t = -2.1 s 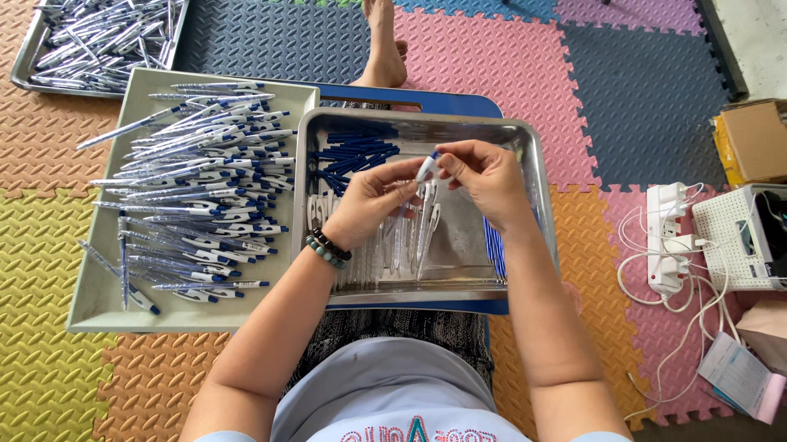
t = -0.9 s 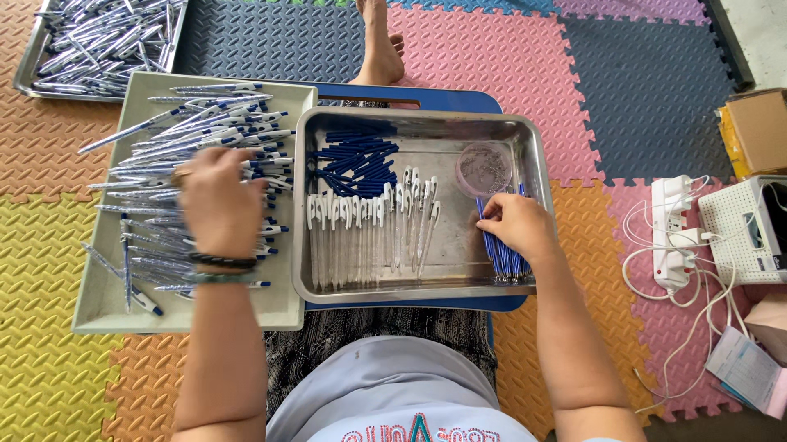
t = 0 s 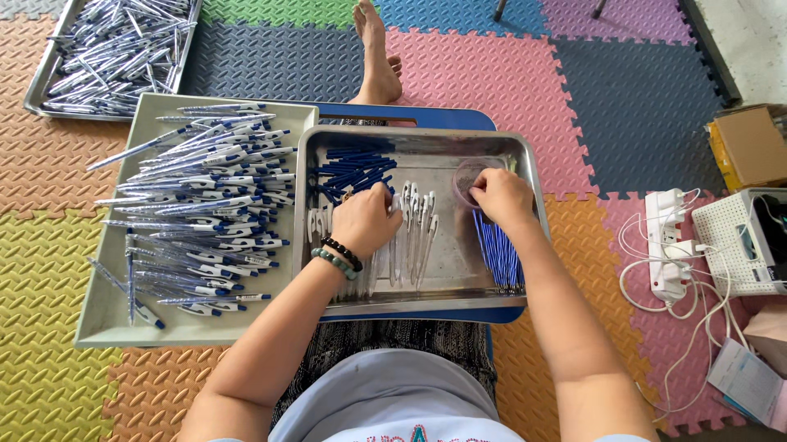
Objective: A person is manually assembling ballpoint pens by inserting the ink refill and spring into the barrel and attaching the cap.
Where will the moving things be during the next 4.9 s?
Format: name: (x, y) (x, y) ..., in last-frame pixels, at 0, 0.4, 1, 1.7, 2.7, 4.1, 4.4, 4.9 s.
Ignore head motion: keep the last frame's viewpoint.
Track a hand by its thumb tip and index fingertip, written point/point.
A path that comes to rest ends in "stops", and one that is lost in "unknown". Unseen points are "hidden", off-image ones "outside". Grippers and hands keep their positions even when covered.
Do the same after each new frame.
clear pen barrel with white clip: hidden (419, 202) (423, 208) (420, 207) (424, 213) (365, 170) (373, 174) (392, 185)
thin blue ink refill: hidden hidden hidden hidden (478, 157) (366, 176) (374, 182) hidden
small metal spring: hidden (465, 168) (440, 178) hidden hidden hidden hidden hidden
left hand: (401, 216)/(386, 208) (426, 194)/(430, 181) (429, 200)/(435, 186) (422, 197)/(429, 185) (426, 206)/(436, 194) (351, 153)/(348, 126) (361, 157)/(360, 133) (387, 171)/(391, 149)
right hand: (474, 191)/(476, 188) (470, 173)/(468, 159) (437, 176)/(448, 168) (475, 222)/(483, 222) (495, 141)/(511, 124) (406, 170)/(402, 166) (389, 176)/(390, 182) (402, 186)/(408, 182)

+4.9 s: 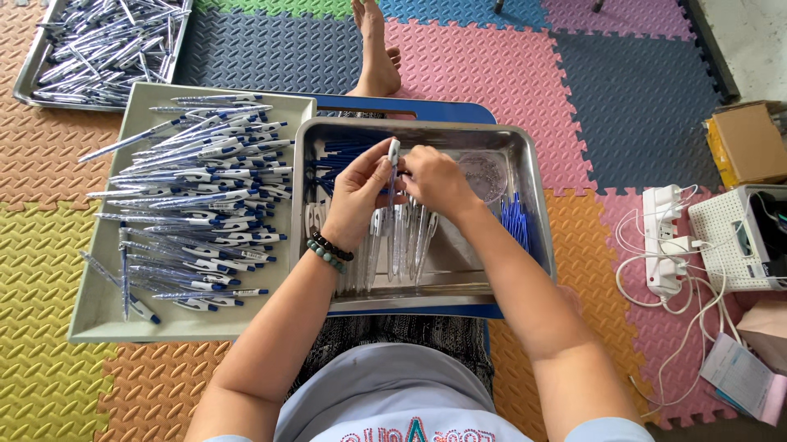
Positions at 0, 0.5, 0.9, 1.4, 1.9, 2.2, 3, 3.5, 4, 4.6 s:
clear pen barrel with white clip: (392, 178) (409, 192) (417, 196) (420, 201) (422, 205) (421, 205) (419, 208) (417, 213) (419, 217) (395, 182)
dark blue pen plunger cap: hidden (440, 139) (442, 144) (437, 154) (440, 159) (439, 162) (435, 173) hidden hidden (418, 163)
left hand: (387, 163)/(391, 141) (413, 182)/(416, 162) (421, 188)/(425, 169) (423, 192)/(428, 174) (424, 195)/(431, 177) (424, 196)/(431, 176) (424, 194)/(432, 177) (425, 198)/(432, 183) (428, 203)/(435, 189) (397, 184)/(403, 162)
right hand: (401, 179)/(408, 175) (431, 153)/(441, 119) (445, 141)/(452, 118) (436, 149)/(442, 130) (438, 158)/(436, 137) (435, 163)/(434, 146) (433, 169)/(431, 170) (433, 173)/(433, 181) (434, 182)/(440, 176) (460, 179)/(463, 160)

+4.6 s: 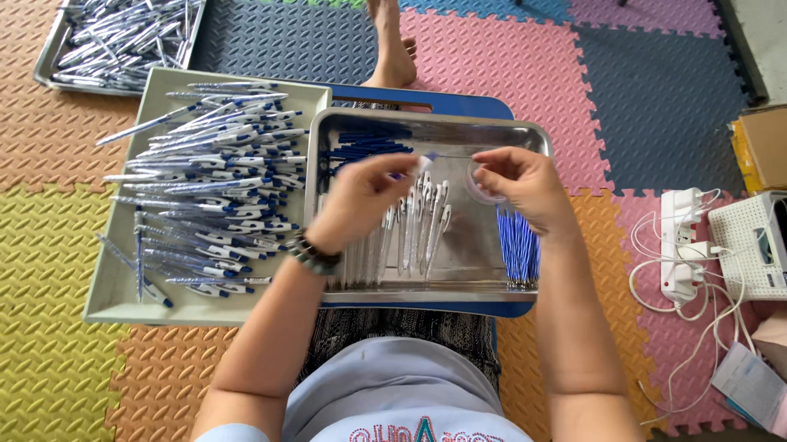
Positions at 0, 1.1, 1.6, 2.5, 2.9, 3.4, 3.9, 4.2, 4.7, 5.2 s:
clear pen barrel with white clip: hidden hidden (434, 213) (439, 211) (433, 204) (430, 189) (439, 223) (433, 215) (428, 187) (433, 200)
thin blue ink refill: hidden hidden (502, 183) (462, 178) (434, 203) (440, 212) (448, 224) (454, 231) (443, 234) (443, 234)
left hand: (409, 178)/(416, 156) (418, 233)/(405, 214) (435, 223)/(436, 207) (442, 223)/(446, 203) (438, 211)/(440, 193) (439, 204)/(439, 179) (458, 223)/(458, 226) (444, 230)/(444, 239) (433, 194)/(433, 177) (438, 203)/(437, 184)
right hand: (473, 175)/(478, 156) (488, 215)/(493, 219) (510, 164)/(523, 151) (469, 164)/(474, 159) (489, 169)/(489, 162) (487, 182)/(488, 167) (511, 187)/(510, 173) (500, 178)/(498, 169) (495, 175)/(496, 169) (485, 173)/(487, 164)

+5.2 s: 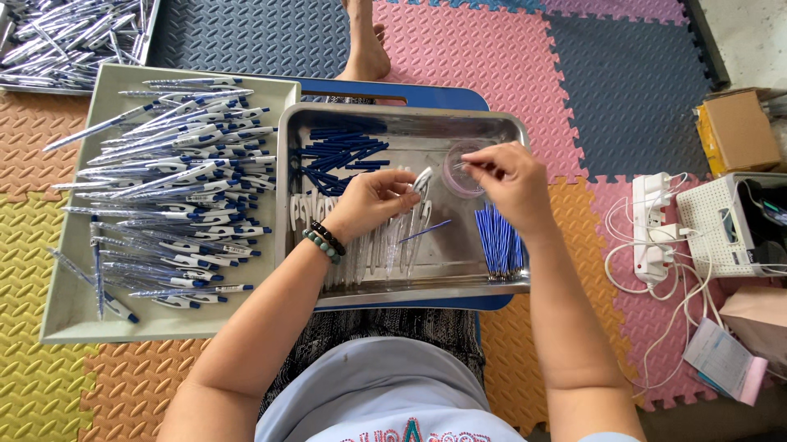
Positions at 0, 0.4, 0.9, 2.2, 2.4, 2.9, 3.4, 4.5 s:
clear pen barrel with white clip: (412, 196) (413, 197) (406, 191) (412, 205) (413, 205) (407, 194) (365, 153) (398, 178)
thin blue ink refill: (424, 231) (424, 231) (424, 231) (475, 160) (452, 170) (422, 166) (366, 171) hidden
small metal spring: (460, 166) (442, 170) hidden hidden hidden hidden hidden hidden
left hand: (417, 200)/(416, 180) (417, 206)/(418, 185) (415, 197)/(416, 178) (425, 214)/(427, 192) (425, 213)/(428, 192) (414, 196)/(418, 176) (361, 147)/(364, 127) (409, 178)/(408, 163)
right hand: (463, 168)/(465, 158) (454, 170)/(452, 171) (456, 207)/(449, 199) (494, 135)/(501, 131) (469, 141)/(476, 133) (428, 148)/(431, 150) (389, 160)/(388, 157) (430, 149)/(434, 141)

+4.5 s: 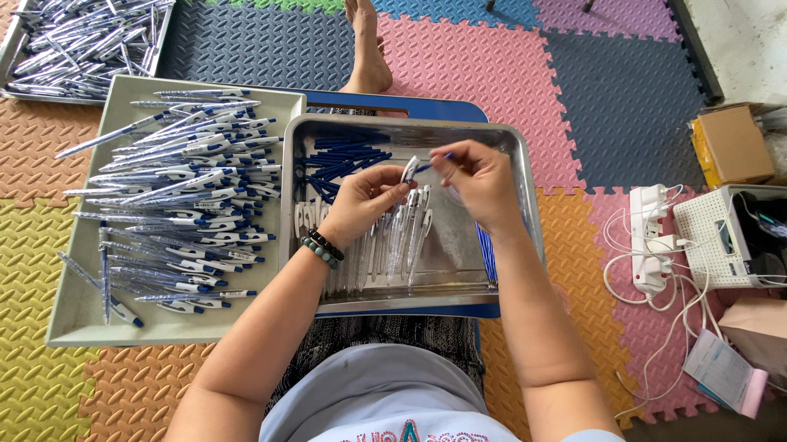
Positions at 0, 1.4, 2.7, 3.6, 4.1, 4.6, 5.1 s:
clear pen barrel with white clip: (401, 187) (410, 194) (408, 190) (235, 134) hidden hidden hidden
left hand: (412, 187)/(411, 172) (419, 200)/(418, 179) (414, 195)/(414, 176) (233, 142)/(240, 128) (180, 173)/(196, 147) (404, 233)/(391, 222) (411, 212)/(419, 191)
right hand: (432, 159)/(436, 151) (430, 158)/(435, 144) (427, 162)/(429, 162) (424, 182)/(426, 179) (423, 183)/(433, 184) (436, 176)/(434, 167) (432, 163)/(440, 160)

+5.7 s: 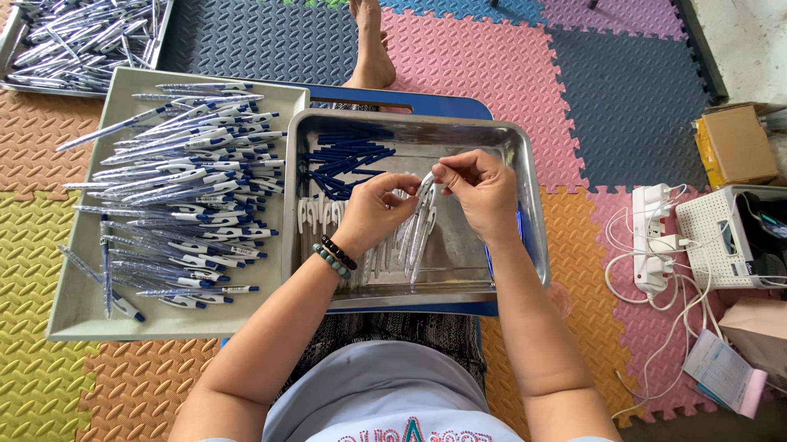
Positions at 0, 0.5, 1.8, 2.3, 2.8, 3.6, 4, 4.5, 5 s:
clear pen barrel with white clip: (417, 200) (417, 198) (431, 220) (432, 224) (432, 218) (360, 151) (370, 156) (396, 177) (411, 189)
thin blue ink refill: hidden hidden (507, 188) (487, 177) (474, 179) (365, 167) (372, 171) hidden hidden
left hand: (414, 203)/(421, 181) (414, 203)/(421, 181) (432, 224)/(439, 202) (434, 228)/(441, 206) (435, 223)/(445, 201) (358, 147)/(357, 123) (367, 152)/(364, 130) (400, 175)/(400, 154) (417, 192)/(421, 169)
right hand: (435, 165)/(444, 162) (478, 179)/(481, 175) (517, 181)/(539, 167) (503, 167)/(524, 149) (482, 169)/(494, 151) (413, 160)/(412, 155) (385, 169)/(384, 173) (448, 129)/(448, 130) (446, 131)/(449, 132)

